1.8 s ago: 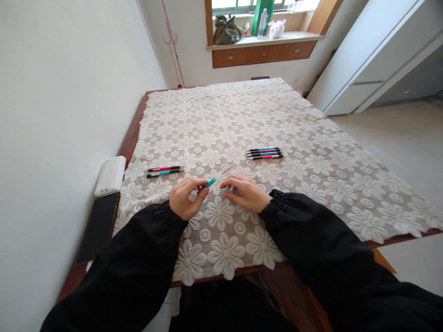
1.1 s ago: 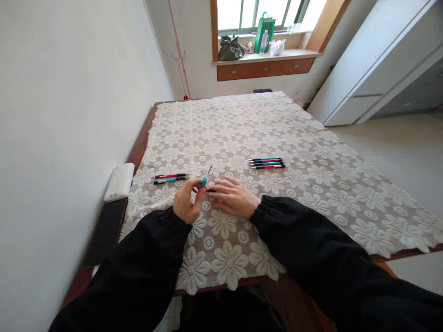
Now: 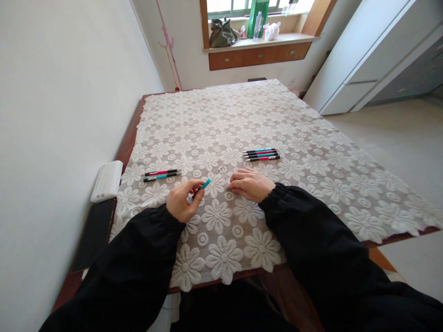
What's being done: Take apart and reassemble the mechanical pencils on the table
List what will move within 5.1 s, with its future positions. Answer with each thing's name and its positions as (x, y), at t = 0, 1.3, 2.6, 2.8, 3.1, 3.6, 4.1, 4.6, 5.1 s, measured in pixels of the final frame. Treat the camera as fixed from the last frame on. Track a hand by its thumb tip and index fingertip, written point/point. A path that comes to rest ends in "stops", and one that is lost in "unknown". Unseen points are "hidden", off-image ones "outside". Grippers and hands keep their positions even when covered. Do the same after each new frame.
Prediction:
black grip section of teal pencil: (229, 188) (235, 167) (227, 176) (224, 179) (223, 181) (223, 181) (221, 181) (222, 184) (225, 179)
right hand: (233, 189)/(228, 189) (242, 162)/(244, 160) (232, 173)/(233, 170) (230, 176)/(230, 174) (228, 178)/(228, 176) (228, 180)/(228, 177) (228, 181)/(225, 179) (226, 179)/(232, 191) (229, 174)/(233, 185)

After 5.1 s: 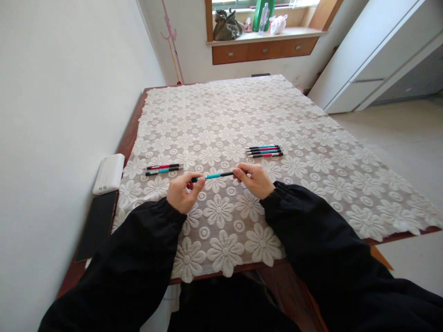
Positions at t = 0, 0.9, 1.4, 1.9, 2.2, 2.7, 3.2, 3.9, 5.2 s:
black grip section of teal pencil: (227, 174) (229, 174) (230, 173) (229, 173) (230, 172) (230, 174) (228, 175) (229, 175) (233, 183)
left hand: (204, 180)/(204, 179) (201, 177)/(201, 178) (199, 177)/(200, 180) (198, 173)/(198, 184) (199, 173)/(199, 180) (200, 176)/(201, 180) (197, 173)/(195, 189) (200, 175)/(198, 189) (206, 183)/(199, 197)
right hand: (232, 169)/(235, 180) (234, 168)/(243, 182) (234, 167)/(244, 181) (234, 168)/(245, 181) (235, 167)/(246, 180) (235, 167)/(246, 181) (233, 172)/(240, 180) (233, 172)/(241, 181) (231, 187)/(239, 190)

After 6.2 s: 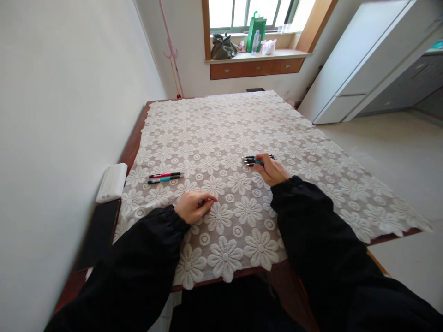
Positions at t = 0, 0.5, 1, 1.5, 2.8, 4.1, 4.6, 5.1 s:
left hand: (213, 202)/(217, 203) (212, 205)/(218, 205) (212, 206)/(218, 206) (212, 205)/(217, 205) (212, 204)/(217, 204) (213, 204)/(217, 205) (174, 180)/(176, 176) (179, 181)/(181, 178)
right hand: (253, 167)/(252, 162) (263, 167)/(261, 167) (280, 166)/(276, 162) (275, 167)/(273, 166) (273, 166)/(271, 164) (272, 166)/(269, 163) (268, 162)/(265, 163) (263, 160)/(259, 161)

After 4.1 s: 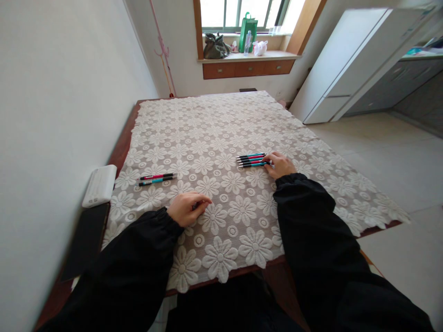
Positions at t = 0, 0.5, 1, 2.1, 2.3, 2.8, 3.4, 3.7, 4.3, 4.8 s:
red mechanical pencil: (157, 176) (157, 176) (146, 185) (160, 184) (158, 186) hidden (208, 188) (208, 194) (211, 204) (201, 208)
teal mechanical pencil: (156, 181) hidden hidden (167, 184) (166, 186) (162, 193) stops
left hand: (207, 204)/(211, 205) (167, 181)/(169, 177) (172, 182)/(174, 179) (172, 182)/(175, 179) (175, 179)/(180, 177) (190, 184)/(183, 181) (202, 193)/(202, 189) (206, 197)/(206, 193) (212, 201)/(207, 202) (208, 198)/(206, 200)
right hand: (265, 165)/(262, 162) (261, 161)/(258, 161) (256, 159)/(252, 160) (241, 170)/(237, 172) (237, 173)/(233, 175) (217, 199)/(211, 186) (225, 182)/(230, 190) (218, 195)/(221, 198) (216, 200)/(221, 202) (212, 197)/(214, 198)

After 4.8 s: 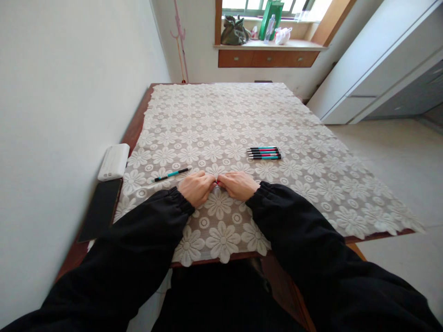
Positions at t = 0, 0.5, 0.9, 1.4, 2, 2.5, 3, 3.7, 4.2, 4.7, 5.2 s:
red mechanical pencil: (219, 184) (218, 184) (218, 181) (220, 180) (220, 180) (219, 179) (219, 181) (222, 177) (229, 173) (230, 170) (232, 169)
black grip section of red pencil: hidden hidden hidden hidden hidden hidden hidden (212, 179) (206, 173) stops
left hand: (216, 184)/(214, 186) (215, 183)/(210, 190) (213, 180)/(209, 189) (215, 183)/(214, 182) (216, 181)/(215, 180) (216, 181)/(214, 181) (215, 180)/(211, 187) (213, 178)/(211, 183) (207, 176)/(210, 174) (203, 174)/(210, 173) (202, 173)/(210, 172)
right hand: (221, 183)/(222, 185) (222, 185)/(221, 187) (216, 183)/(219, 183) (218, 182)/(219, 182) (220, 182)/(218, 181) (219, 181)/(218, 181) (219, 181)/(218, 181) (222, 178)/(221, 178) (232, 173)/(226, 173) (238, 171)/(227, 172) (236, 169)/(230, 171)

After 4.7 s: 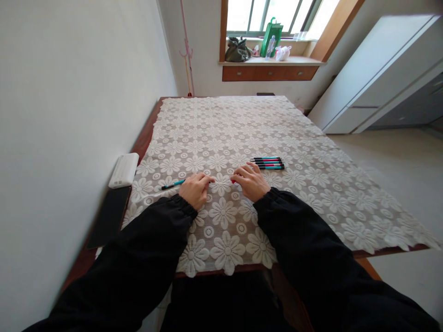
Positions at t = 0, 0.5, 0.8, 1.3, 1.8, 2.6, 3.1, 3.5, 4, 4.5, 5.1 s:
thin white lead tube: (222, 182) (223, 182) (225, 183) (225, 184) (224, 186) (225, 187) (225, 192) stops
left hand: (208, 184)/(214, 183) (207, 183)/(214, 182) (209, 184)/(217, 183) (210, 187)/(218, 179) (209, 186)/(215, 188) (213, 186)/(213, 187) (217, 192)/(216, 190) (219, 197)/(217, 194) (214, 189)/(217, 187) (216, 191)/(217, 191) (207, 187)/(218, 184)
right hand: (241, 181)/(231, 183) (240, 179)/(233, 181) (240, 177)/(234, 178) (235, 181)/(233, 183) (235, 186)/(234, 187) (240, 184)/(238, 186) (235, 190)/(236, 190) (233, 191)/(232, 191) (233, 186)/(231, 188) (231, 186)/(231, 187) (233, 182)/(230, 183)

